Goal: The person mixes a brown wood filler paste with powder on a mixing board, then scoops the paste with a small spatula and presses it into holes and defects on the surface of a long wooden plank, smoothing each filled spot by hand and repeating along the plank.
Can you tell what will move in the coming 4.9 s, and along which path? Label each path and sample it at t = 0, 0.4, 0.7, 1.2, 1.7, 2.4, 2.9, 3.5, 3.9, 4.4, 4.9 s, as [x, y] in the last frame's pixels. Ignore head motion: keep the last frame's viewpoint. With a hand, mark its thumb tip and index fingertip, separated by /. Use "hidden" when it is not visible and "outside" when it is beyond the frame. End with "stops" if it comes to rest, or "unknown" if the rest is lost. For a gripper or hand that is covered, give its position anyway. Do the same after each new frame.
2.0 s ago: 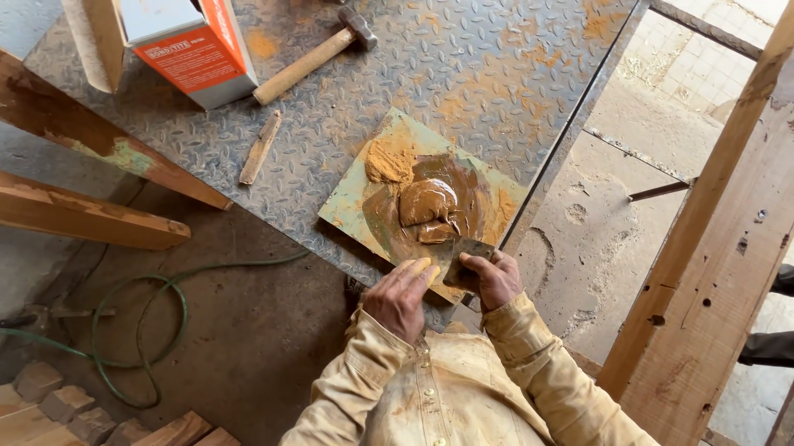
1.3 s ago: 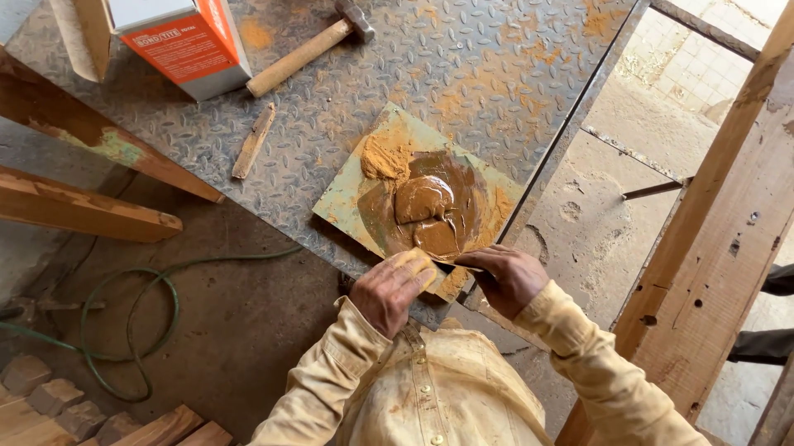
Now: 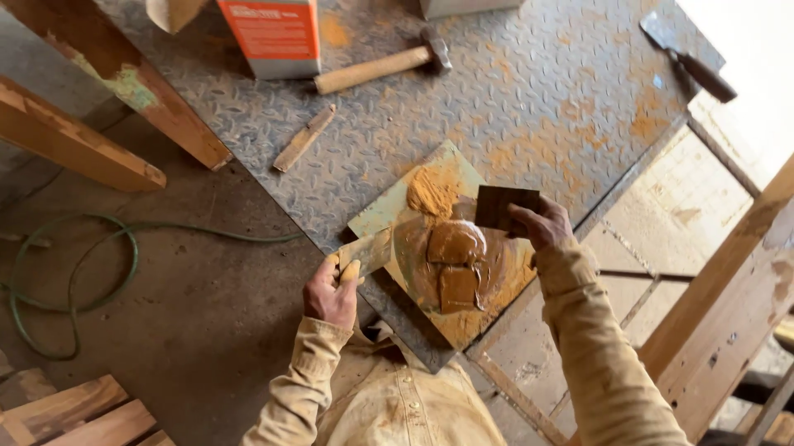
dark metal scraper: [505, 208] [470, 183] [462, 185] [469, 189] [493, 260] [461, 274] [475, 266] [454, 282] [454, 289] [456, 293] [454, 298]
silver scraper with orange-stained edge: [366, 253] [384, 218] [409, 199] [410, 178] [361, 246] [351, 266] [347, 272] stops
left hand: [355, 266]/[355, 259] [375, 221]/[366, 218] [399, 205]/[378, 192] [409, 182]/[398, 170] [354, 251]/[347, 244] [340, 274]/[334, 268] stops
right hand: [515, 205]/[512, 201] [477, 178]/[476, 175] [469, 179]/[468, 175] [479, 181]/[473, 178] [494, 270]/[486, 258] [481, 287]/[462, 278] [486, 270]/[479, 265] [476, 301]/[452, 288] [462, 286]/[457, 284] [470, 307]/[454, 286] [464, 302]/[444, 293]

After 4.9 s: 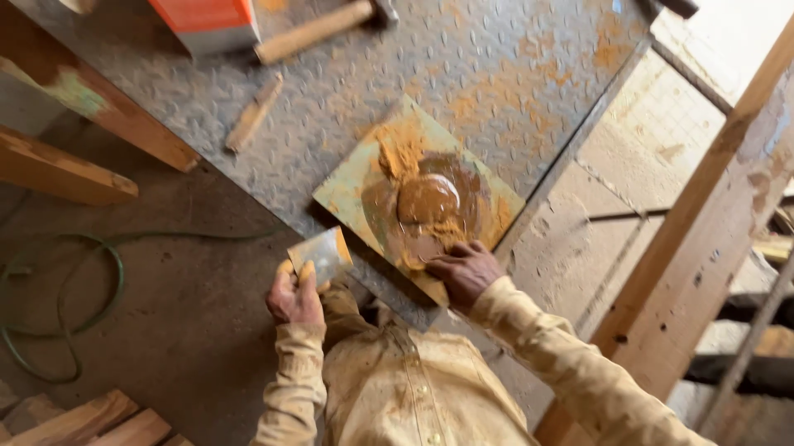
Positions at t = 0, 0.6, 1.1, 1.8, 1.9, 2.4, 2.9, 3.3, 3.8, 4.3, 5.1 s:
dark metal scraper: [433, 266] [429, 247] [427, 268] [465, 242] [453, 246] [431, 249] [436, 275] [448, 231] [419, 254] [430, 275] [468, 242]
silver scraper with orange-stained edge: [320, 256] [323, 248] [319, 256] [318, 255] [316, 254] [318, 256] [312, 255] [316, 263] [317, 257] [313, 266] [305, 272]
left hand: [310, 261]/[305, 255] [313, 258]/[308, 253] [307, 263]/[304, 257] [307, 264]/[301, 257] [307, 264]/[300, 258] [308, 263]/[304, 257] [303, 265]/[299, 262] [306, 270]/[302, 265] [306, 268]/[302, 262] [301, 271]/[297, 264] [294, 280]/[290, 274]
right hand: [444, 268]/[422, 263] [448, 263]/[421, 256] [442, 281]/[421, 258] [467, 259]/[463, 242] [457, 260]/[451, 240] [447, 249]/[436, 238] [435, 275]/[425, 269] [458, 242]/[443, 235] [440, 267]/[417, 244] [448, 281]/[425, 259] [470, 251]/[475, 237]

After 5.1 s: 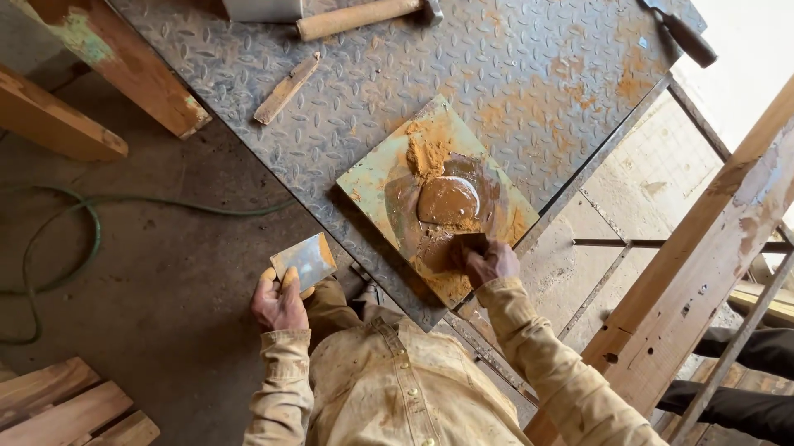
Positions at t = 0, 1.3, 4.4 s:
dark metal scraper: [469, 248] [459, 252] outside
right hand: [471, 257]/[476, 243] [468, 263]/[457, 253] outside

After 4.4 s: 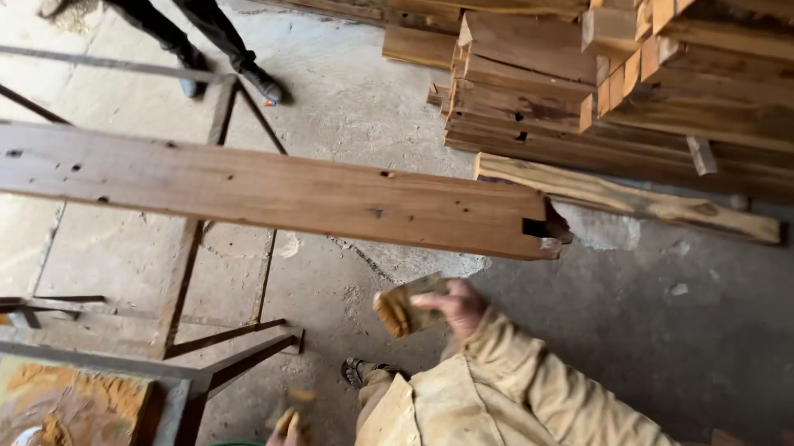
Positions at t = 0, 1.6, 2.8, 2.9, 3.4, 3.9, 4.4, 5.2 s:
dark metal scraper: [416, 305] [617, 233] [395, 77] [388, 63] [322, 33] [214, 30] [126, 106] [115, 133]
silver scraper with orange-stained edge: hidden hidden [363, 240] [351, 196] [310, 132] [256, 175] [258, 197] [278, 202]
long wooden plank: [136, 173] [249, 325] [190, 142] stops
right hand: [420, 302]/[418, 302] [634, 229]/[619, 228] [395, 68]/[388, 75] [386, 54]/[378, 62] [317, 25]/[313, 34] [213, 22]/[209, 38] [119, 97]/[118, 111] [138, 116]/[117, 128]

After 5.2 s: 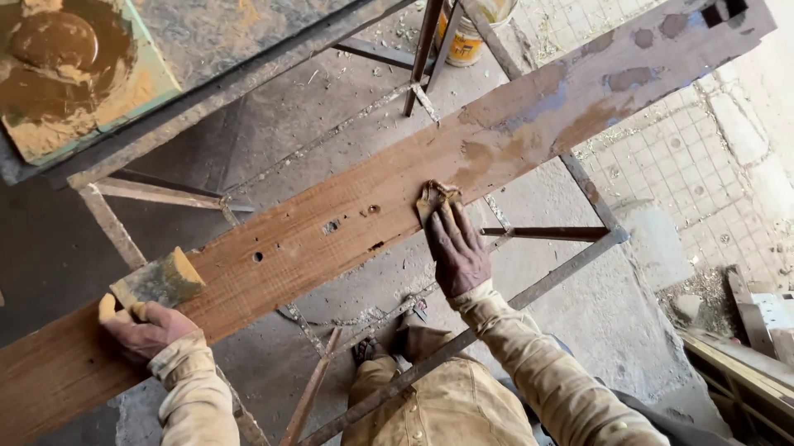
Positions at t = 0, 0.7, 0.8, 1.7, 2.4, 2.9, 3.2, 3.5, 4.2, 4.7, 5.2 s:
dark metal scraper: [437, 206] [440, 251] [460, 242] [481, 208] [496, 196] [513, 186] [486, 193] [507, 213] [506, 153] [528, 142] [537, 180]
silver scraper with orange-stained edge: [159, 282] [165, 285] [166, 281] [169, 292] [164, 303] [170, 302] [169, 300] [174, 301] [164, 293] [182, 285] [178, 290]
left hand: [142, 313]/[112, 299] [148, 310]/[109, 299] [149, 310]/[113, 298] [151, 322]/[119, 309] [150, 339]/[123, 322] [160, 339]/[125, 326] [155, 336]/[124, 322] [164, 331]/[126, 319] [151, 329]/[120, 313] [174, 316]/[135, 317] [162, 317]/[132, 306]
right hand: [443, 248]/[435, 214] [461, 262]/[445, 234] [470, 251]/[459, 230] [497, 216]/[476, 204] [505, 212]/[490, 188] [521, 192]/[497, 186] [503, 189]/[474, 196] [521, 212]/[497, 209] [527, 153]/[498, 143] [521, 135]/[524, 138] [549, 183]/[531, 173]

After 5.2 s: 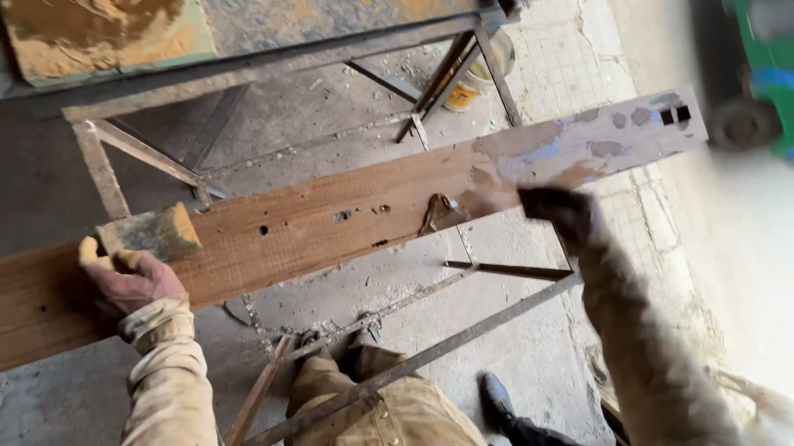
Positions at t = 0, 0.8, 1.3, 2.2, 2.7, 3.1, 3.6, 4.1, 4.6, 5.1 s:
dark metal scraper: [531, 202] [397, 220] [389, 222] [382, 222] [404, 208] [380, 232] [395, 251] [393, 257] [386, 247] [395, 249]
silver scraper with orange-stained edge: [149, 234] [164, 232] [163, 236] [163, 241] [165, 237] [163, 234] [176, 235] stops
left hand: [125, 260]/[95, 240] [143, 252]/[109, 232] [141, 254]/[107, 234] [140, 256]/[103, 236] [146, 252]/[109, 233] [141, 252]/[105, 234] [155, 252]/[120, 233] stops
right hand: [542, 206]/[526, 194] [399, 238]/[391, 221] [410, 218]/[397, 212] [391, 236]/[379, 216] [408, 196]/[410, 199] [388, 231]/[376, 227] [401, 277]/[387, 255] [402, 273]/[389, 264] [400, 255]/[377, 246] [406, 274]/[387, 250]

